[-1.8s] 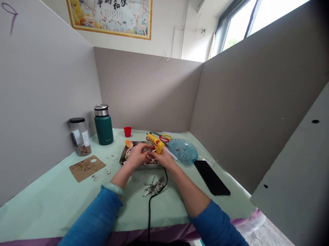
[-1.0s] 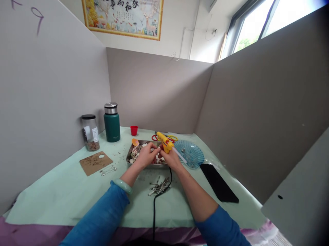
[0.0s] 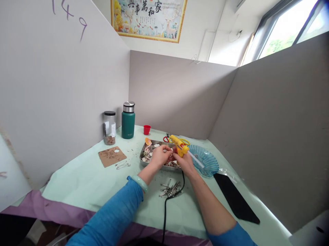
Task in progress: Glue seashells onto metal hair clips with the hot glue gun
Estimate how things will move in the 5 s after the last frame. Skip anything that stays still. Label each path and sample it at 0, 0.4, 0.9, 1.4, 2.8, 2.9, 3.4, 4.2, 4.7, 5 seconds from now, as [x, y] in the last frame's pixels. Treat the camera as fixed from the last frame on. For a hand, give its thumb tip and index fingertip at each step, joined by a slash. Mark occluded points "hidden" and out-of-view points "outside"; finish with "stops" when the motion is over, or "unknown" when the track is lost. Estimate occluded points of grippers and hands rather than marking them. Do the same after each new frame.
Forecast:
small white seashell: hidden hidden hidden hidden hidden hidden hidden [164, 143] [172, 147] [172, 148]
left hand: [171, 152]/[171, 152] [169, 154]/[171, 154] [168, 155]/[170, 155] [165, 154]/[170, 153] [171, 152]/[170, 151] [171, 152]/[170, 152] [173, 151]/[170, 150] [166, 143]/[164, 142] [174, 149]/[171, 146] [173, 149]/[170, 149]

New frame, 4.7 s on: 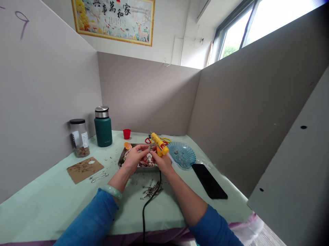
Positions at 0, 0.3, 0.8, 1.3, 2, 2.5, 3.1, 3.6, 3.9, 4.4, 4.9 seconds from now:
yellow hot glue gun: [160, 144] [160, 144] [157, 148] [154, 150] stops
small white seashell: [149, 148] [149, 149] [138, 142] stops
left hand: [151, 150]/[149, 147] [150, 149]/[148, 150] [139, 143]/[138, 141] stops
right hand: [150, 151]/[153, 149] [151, 150]/[153, 149] [152, 152]/[149, 156] stops

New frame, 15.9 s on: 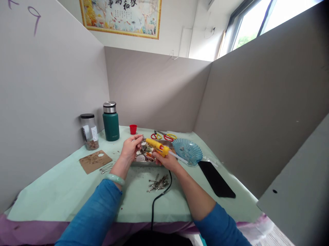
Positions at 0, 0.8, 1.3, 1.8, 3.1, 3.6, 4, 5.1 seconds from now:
small white seashell: [143, 137] [144, 137] [142, 136] [137, 133] [143, 136] [145, 136] [145, 135] [150, 139]
metal hair clip with round pad: [140, 150] [141, 151] [140, 150] [137, 147] [144, 145] [145, 147] [153, 143] hidden
left hand: [144, 137]/[143, 136] [146, 138]/[144, 137] [144, 137]/[142, 136] [139, 135]/[138, 134] [143, 134]/[142, 136] [146, 136]/[144, 137] [146, 136]/[145, 137] [153, 140]/[150, 140]
right hand: [153, 153]/[152, 155] [154, 152]/[153, 154] [153, 153]/[153, 156] [157, 147]/[159, 150] [144, 148]/[143, 142] [144, 148]/[143, 148] [152, 147]/[153, 145] unknown

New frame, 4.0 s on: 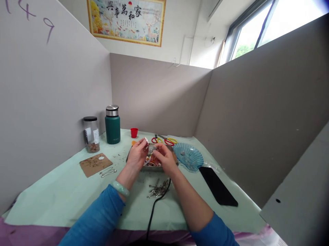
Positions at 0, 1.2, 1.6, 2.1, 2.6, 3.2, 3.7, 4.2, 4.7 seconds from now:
small white seashell: [147, 139] [152, 143] [154, 145] [155, 146] [155, 146] [157, 145] stops
left hand: [148, 140]/[146, 141] [154, 144]/[152, 144] [156, 145]/[153, 145] [156, 146]/[154, 146] [156, 146]/[154, 146] [155, 146]/[156, 145] [158, 148]/[159, 145] stops

